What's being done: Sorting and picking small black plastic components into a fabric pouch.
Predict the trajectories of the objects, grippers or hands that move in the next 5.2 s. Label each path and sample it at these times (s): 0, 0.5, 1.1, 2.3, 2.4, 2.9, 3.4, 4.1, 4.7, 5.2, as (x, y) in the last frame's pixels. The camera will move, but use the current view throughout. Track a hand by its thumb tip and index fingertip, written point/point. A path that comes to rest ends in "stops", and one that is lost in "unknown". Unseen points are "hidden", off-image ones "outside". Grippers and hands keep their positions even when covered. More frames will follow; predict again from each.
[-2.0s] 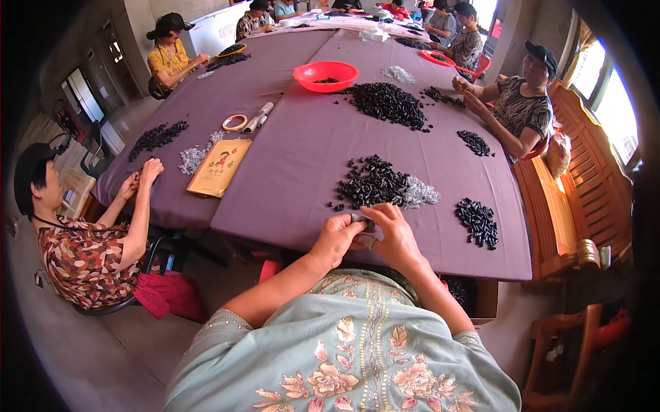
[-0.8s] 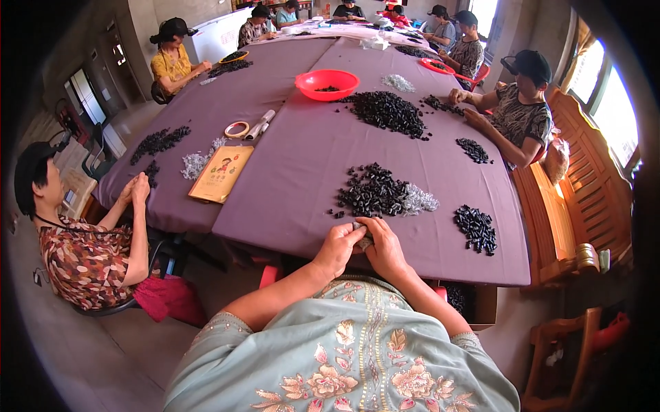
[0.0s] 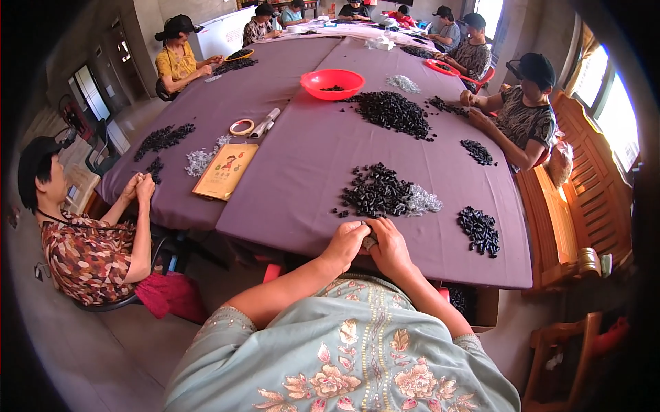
left hand: (367, 227)/(373, 233) (369, 226)/(376, 234) (365, 224)/(372, 227) (368, 227)/(377, 235) (369, 228)/(377, 237) (371, 229)/(378, 239) (369, 227)/(376, 238) (372, 228)/(376, 239) (375, 232)/(376, 241) (374, 239)/(377, 245)
right hand: (375, 244)/(366, 222) (375, 242)/(367, 221) (372, 241)/(364, 217) (380, 241)/(365, 220) (380, 240)/(365, 221) (385, 238)/(371, 222) (384, 239)/(369, 222) (387, 240)/(377, 226) (387, 241)/(379, 228) (380, 240)/(376, 232)

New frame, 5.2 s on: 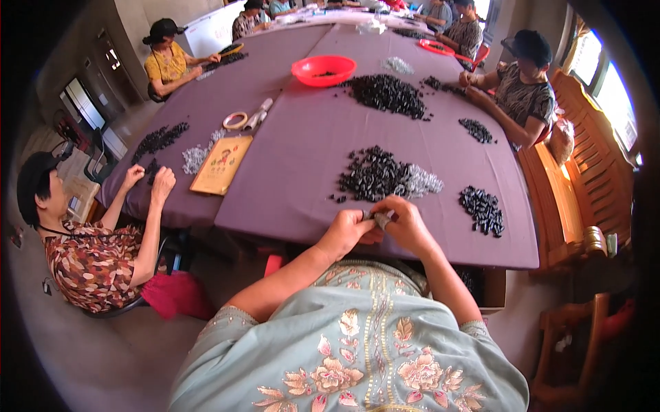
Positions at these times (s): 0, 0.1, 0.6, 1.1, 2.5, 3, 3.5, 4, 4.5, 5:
left hand: (374, 220)/(378, 226) (375, 219)/(377, 225) (375, 218)/(378, 221) (374, 216)/(378, 221) (371, 208)/(375, 214) (370, 208)/(375, 213) (370, 212)/(374, 220) (358, 200)/(368, 214) (350, 201)/(358, 205) (331, 203)/(327, 193)
right hand: (380, 220)/(376, 212) (380, 218)/(377, 211) (389, 219)/(380, 210) (388, 220)/(376, 209) (379, 226)/(367, 201) (375, 226)/(367, 200) (369, 228)/(368, 213) (417, 185)/(424, 174) (471, 198)/(470, 190) (437, 195)/(435, 180)

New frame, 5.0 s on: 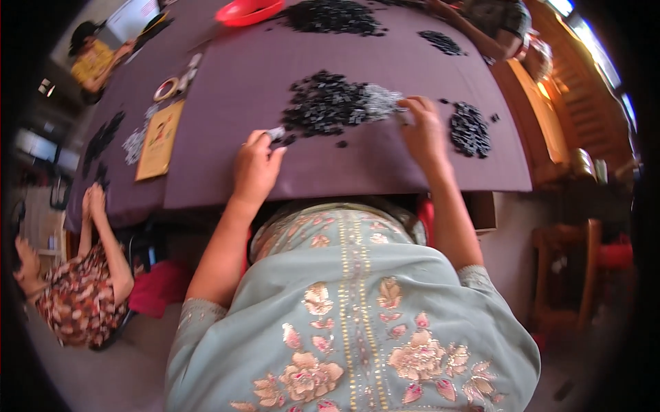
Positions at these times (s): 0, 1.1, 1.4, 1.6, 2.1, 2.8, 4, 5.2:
left hand: (282, 150)/(275, 140) (280, 143)/(276, 141) (277, 141)/(274, 139) (281, 139)/(279, 137) (341, 157)/(338, 152) (337, 158)/(334, 152) (327, 95)/(333, 92) (320, 104)/(323, 101)
right hand: (407, 119)/(402, 102) (491, 123)/(489, 110) (440, 121)/(436, 106) (387, 135)/(380, 125) (375, 139)/(360, 121) (354, 121)/(351, 119) (359, 115)/(357, 105) (341, 105)/(331, 94)

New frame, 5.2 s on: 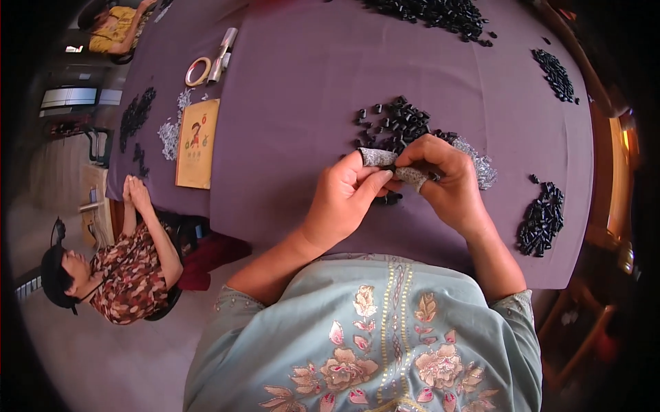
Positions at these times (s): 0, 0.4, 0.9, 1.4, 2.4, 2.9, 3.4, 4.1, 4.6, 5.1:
small black plastic component: (391, 168) (362, 156) (366, 163) (370, 159) (312, 145) (344, 134) (361, 141) (395, 157) (406, 161) (410, 153)
left hand: (386, 173)/(392, 162) (362, 165)/(364, 160) (366, 169)/(367, 164) (367, 165)/(370, 159) (309, 147)/(313, 141) (337, 137)/(340, 126) (361, 145)/(358, 128) (390, 164)/(393, 157) (402, 169)/(405, 163) (407, 157)/(412, 154)
right hand: (413, 175)/(404, 161) (391, 167)/(372, 149) (385, 167)/(375, 156) (388, 166)/(379, 153) (350, 196)/(344, 183) (386, 131)/(369, 115) (373, 125)/(366, 118) (414, 167)/(404, 150) (431, 176)/(416, 153) (426, 175)/(417, 144)

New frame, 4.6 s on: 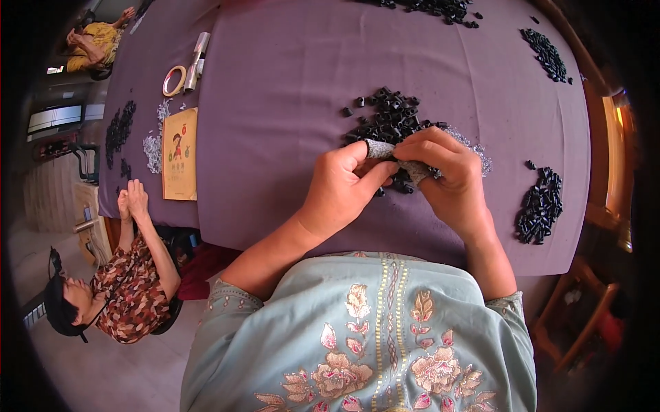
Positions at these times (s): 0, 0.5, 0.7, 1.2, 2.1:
left hand: (390, 167)/(393, 160) (394, 154)/(399, 150) (390, 151)/(399, 148) (396, 156)/(403, 158) (401, 159)/(412, 173)
right hand: (421, 172)/(403, 150) (416, 172)/(403, 142) (414, 172)/(405, 138) (399, 167)/(391, 127) (398, 175)/(391, 140)

